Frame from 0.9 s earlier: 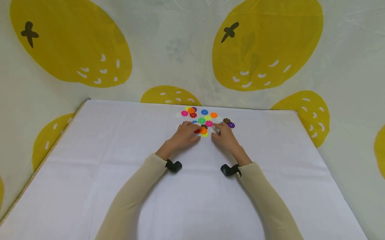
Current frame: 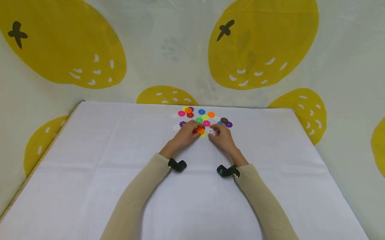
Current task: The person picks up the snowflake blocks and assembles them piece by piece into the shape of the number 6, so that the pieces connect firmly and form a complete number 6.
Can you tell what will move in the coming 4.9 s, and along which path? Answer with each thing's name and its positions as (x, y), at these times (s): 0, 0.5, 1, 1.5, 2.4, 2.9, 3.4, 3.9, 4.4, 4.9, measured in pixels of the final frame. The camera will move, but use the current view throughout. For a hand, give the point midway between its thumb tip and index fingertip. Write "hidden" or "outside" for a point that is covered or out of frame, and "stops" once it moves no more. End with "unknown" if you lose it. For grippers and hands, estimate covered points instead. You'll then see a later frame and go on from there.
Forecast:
orange snowflake block: (201, 131) (203, 133) (201, 131) (201, 132) (200, 133) (201, 132) (197, 137) stops
white snowflake block: (212, 131) (209, 131) (208, 130) (207, 131) (206, 133) (205, 132) (202, 135) (201, 133) (200, 132) (198, 130)
right hand: (214, 131) (213, 129) (214, 127) (212, 129) (211, 130) (210, 128) (206, 130) (208, 133) (206, 134) (210, 130)

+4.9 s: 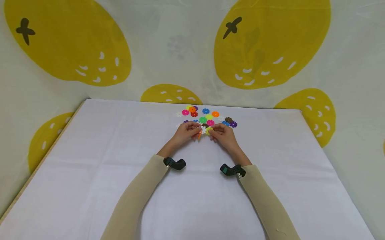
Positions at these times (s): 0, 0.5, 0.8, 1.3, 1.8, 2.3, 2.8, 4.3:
right hand: (214, 130) (214, 129) (214, 130) (213, 132) (211, 133) (214, 131) (210, 126) (217, 121)

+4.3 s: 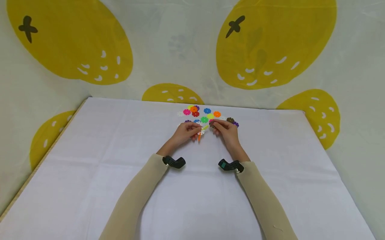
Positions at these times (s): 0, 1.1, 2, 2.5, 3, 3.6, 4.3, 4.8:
orange snowflake block: (199, 138) (198, 140) (198, 147) stops
white snowflake block: (201, 132) (201, 134) (196, 139) stops
yellow snowflake block: (206, 128) (204, 131) (201, 134) (200, 136) (200, 135) stops
brown snowflake block: (212, 123) (208, 128) (204, 130) (203, 131) (203, 132) (203, 132) (203, 131) (201, 129)
right hand: (218, 121) (214, 125) (210, 128) (213, 126) stops

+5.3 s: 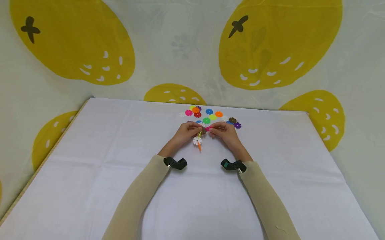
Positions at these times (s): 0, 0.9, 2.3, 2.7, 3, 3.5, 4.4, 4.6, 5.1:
white snowflake block: (197, 141) (194, 142) (196, 143) (196, 143) (196, 143) (196, 144) (197, 146) (196, 149) (195, 150)
yellow snowflake block: (200, 135) (197, 135) (197, 136) (197, 136) (197, 137) (197, 137) (197, 139) (195, 141) (193, 143)
brown snowflake block: (203, 131) (198, 131) hidden hidden hidden hidden (197, 134) (196, 136) (193, 137)
pink snowflake block: (209, 129) (204, 129) (203, 128) (203, 129) (203, 129) (203, 130) (201, 130) (199, 130) (196, 132)

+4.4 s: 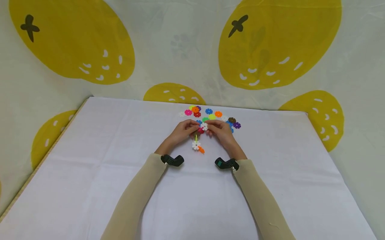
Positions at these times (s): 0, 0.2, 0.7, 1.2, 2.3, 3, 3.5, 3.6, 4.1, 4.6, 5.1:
white snowflake block: (196, 145) (195, 148) (194, 149) (194, 150) (194, 150) (194, 151) (197, 153) (198, 154) stops
yellow snowflake block: (196, 139) (194, 141) (193, 143) (192, 143) (193, 142) (192, 145) (194, 146) stops
brown snowflake block: (196, 134) (195, 135) (192, 137) (191, 138) (191, 138) (191, 139) (193, 140) stops
pink snowflake block: (200, 130) (198, 130) (196, 132) (195, 132) (195, 132) (195, 133) stops
right hand: (211, 123) (209, 125) (208, 126) (206, 130) (212, 126) (209, 129) (208, 129) (208, 128) (210, 124) (209, 120) (210, 124)

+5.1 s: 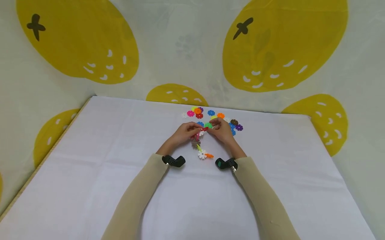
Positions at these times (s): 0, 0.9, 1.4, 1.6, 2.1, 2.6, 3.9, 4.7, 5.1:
white snowflake block: (202, 154) (203, 154) (202, 155) (201, 155) (202, 156) (203, 161) stops
yellow snowflake block: (199, 148) (199, 148) (198, 148) (198, 148) (198, 150) (199, 156) stops
brown snowflake block: (196, 143) (196, 143) (195, 143) (195, 144) (196, 144) (194, 152) stops
pink snowflake block: (197, 137) (198, 137) (197, 137) (197, 138) (197, 138) (194, 146) stops
white snowflake block: (201, 133) (202, 133) (201, 134) (201, 134) (201, 134) (195, 140) stops
red snowflake block: (205, 129) (206, 129) (206, 131) (205, 131) (204, 131) (199, 136) stops
green snowflake block: (208, 125) (212, 127) (211, 130) (211, 130) (210, 129) (204, 132) stops
blue snowflake block: (200, 124) (200, 124) (200, 124) (200, 124) (200, 124) (200, 124) (201, 124) (205, 128) (208, 132)

